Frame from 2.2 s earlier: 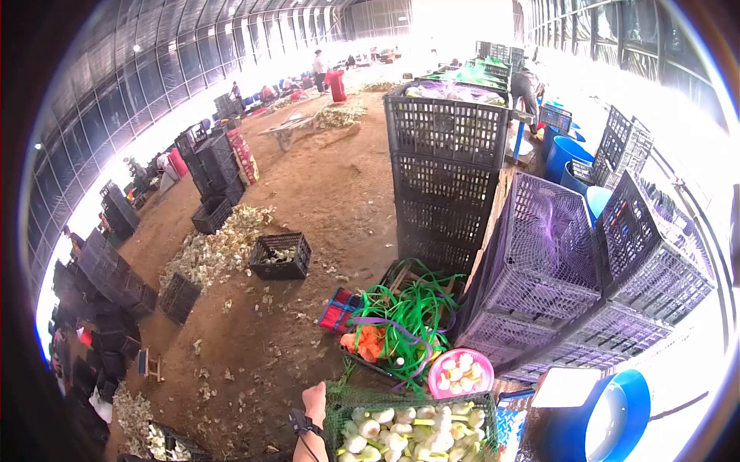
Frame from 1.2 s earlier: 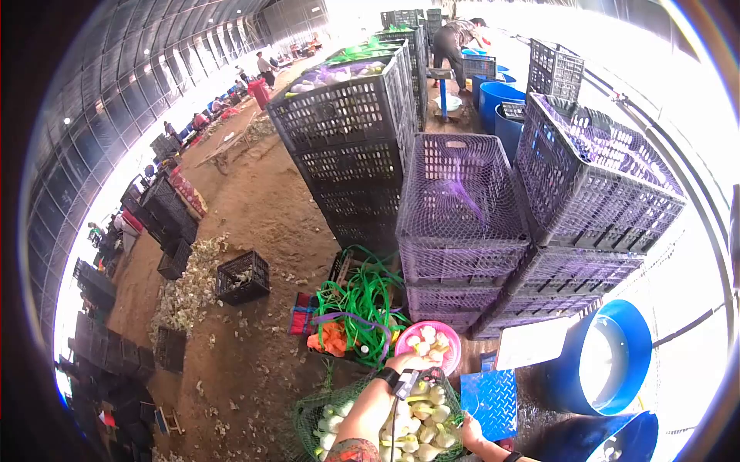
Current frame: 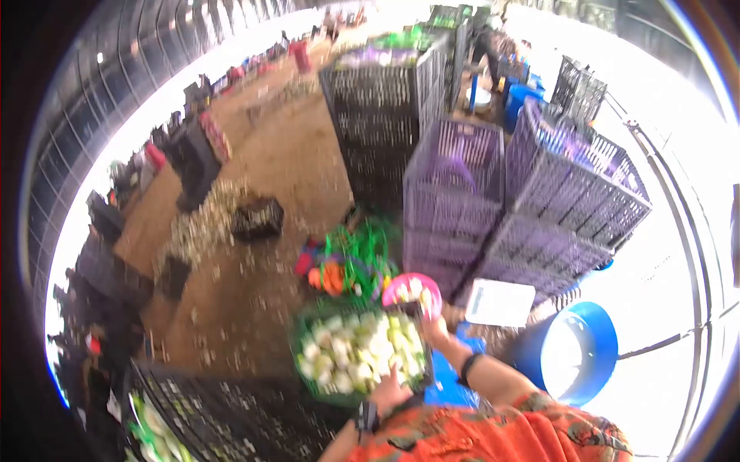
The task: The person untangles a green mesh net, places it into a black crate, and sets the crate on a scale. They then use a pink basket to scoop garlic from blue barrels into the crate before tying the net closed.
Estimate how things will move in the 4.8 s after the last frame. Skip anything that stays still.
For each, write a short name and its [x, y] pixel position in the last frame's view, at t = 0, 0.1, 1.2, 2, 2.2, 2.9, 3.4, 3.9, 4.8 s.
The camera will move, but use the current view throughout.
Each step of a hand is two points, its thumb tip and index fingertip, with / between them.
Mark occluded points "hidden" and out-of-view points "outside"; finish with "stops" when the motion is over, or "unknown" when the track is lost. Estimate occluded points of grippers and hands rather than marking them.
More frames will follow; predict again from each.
single white tie strip: hidden hidden [434, 325] [491, 267] [435, 351] [437, 286] [400, 307] [408, 330] [369, 318]
left hand: [415, 388]/[399, 366] [412, 384]/[412, 381] [390, 353]/[392, 340] [393, 364]/[390, 362] [391, 351]/[388, 347] [388, 324]/[384, 310] [358, 334]/[355, 330] [369, 336]/[367, 331] [366, 326]/[363, 303]
right hand: [422, 318]/[422, 316] [414, 324]/[413, 322] [442, 318]/[436, 318] [474, 271]/[470, 273] [400, 311]/[406, 301] [421, 289]/[416, 286] [388, 319]/[391, 314] [387, 321]/[388, 321] [369, 333]/[369, 319]

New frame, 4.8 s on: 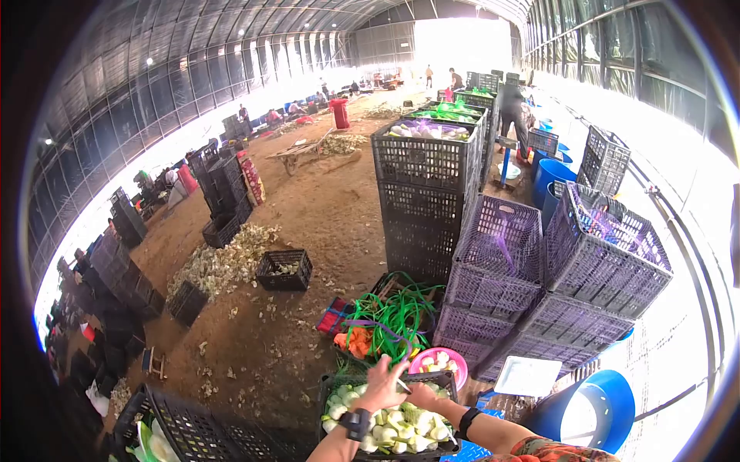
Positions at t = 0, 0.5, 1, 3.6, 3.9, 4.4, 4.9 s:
green mesh net: [387, 404] [390, 404] [386, 404] [400, 414] [403, 420] [391, 423] [393, 427]
single white tie strip: [404, 386] [407, 377] [398, 381] hidden [462, 397] [419, 372] hidden
left hand: [406, 394]/[407, 373] [404, 392]/[402, 392] [375, 402]/[377, 399] [392, 414]/[396, 413] [391, 416]/[397, 421] [393, 402]/[408, 417] [397, 405]/[405, 415]
right hand: [402, 401]/[403, 387] [393, 401]/[394, 388] [400, 397]/[396, 378] [398, 449]/[395, 432] [451, 398]/[446, 392] [411, 376]/[402, 380] [387, 369]/[379, 373]

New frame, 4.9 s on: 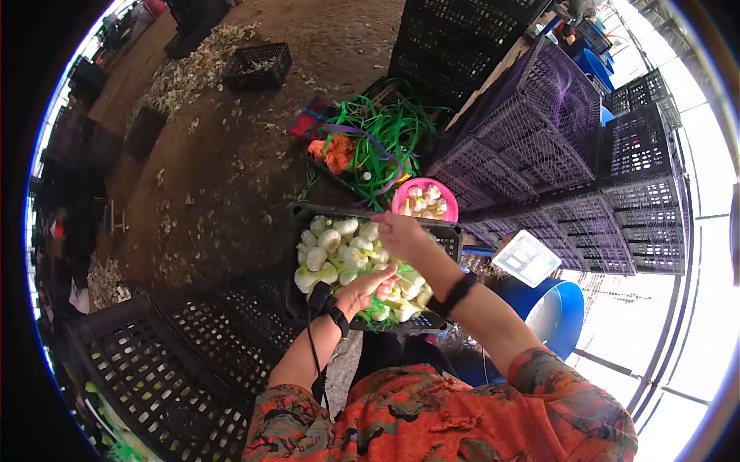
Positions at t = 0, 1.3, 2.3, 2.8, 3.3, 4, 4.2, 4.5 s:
green mesh net: [384, 295] [406, 272] [394, 268] [406, 271] [406, 268] [392, 291] [393, 294] [397, 285]
single white tie strip: hidden [315, 296] [395, 251] [369, 287] [343, 322] [403, 258] [380, 273] [448, 280]
left hand: [393, 265]/[400, 279] [384, 262]/[389, 260] [371, 258]/[379, 248] [391, 265]/[396, 272] [405, 270]/[401, 269] [382, 266]/[394, 278] stops
right hand: [388, 210]/[376, 214] [444, 264]/[442, 257] [412, 304]/[407, 308] [354, 287]/[355, 271] [368, 306]/[359, 312] [410, 255]/[410, 253] [390, 263]/[389, 258] [429, 258]/[439, 254]

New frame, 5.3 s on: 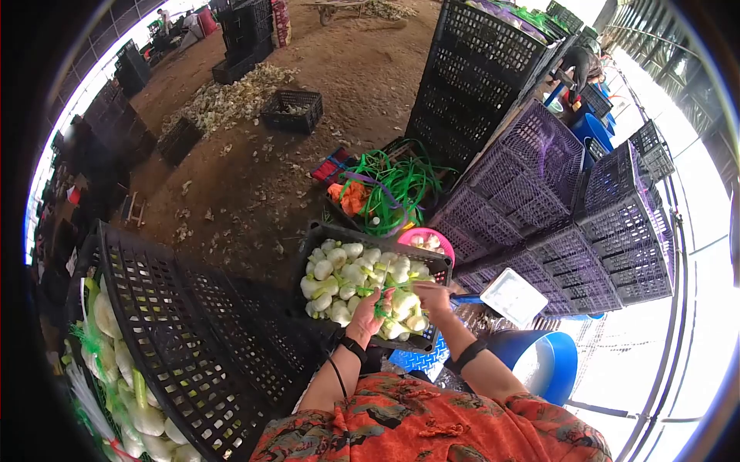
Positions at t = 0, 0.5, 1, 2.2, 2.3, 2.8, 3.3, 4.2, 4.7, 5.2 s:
bundle of white ties with red band: [92, 413] [92, 413] [92, 413] [92, 413] [92, 413] [92, 413] [92, 413] hidden [454, 370] [478, 247]
left hand: [376, 286]/[394, 288] [381, 295]/[388, 296] [380, 282]/[390, 287] [379, 287]/[378, 288] [380, 286]/[377, 287] [370, 290]/[365, 291] outside unknown
right hand: [414, 287]/[413, 283] [379, 291]/[380, 287] [386, 296]/[385, 292] [381, 291]/[381, 285] [381, 291]/[381, 286] [388, 301]/[391, 288] unknown

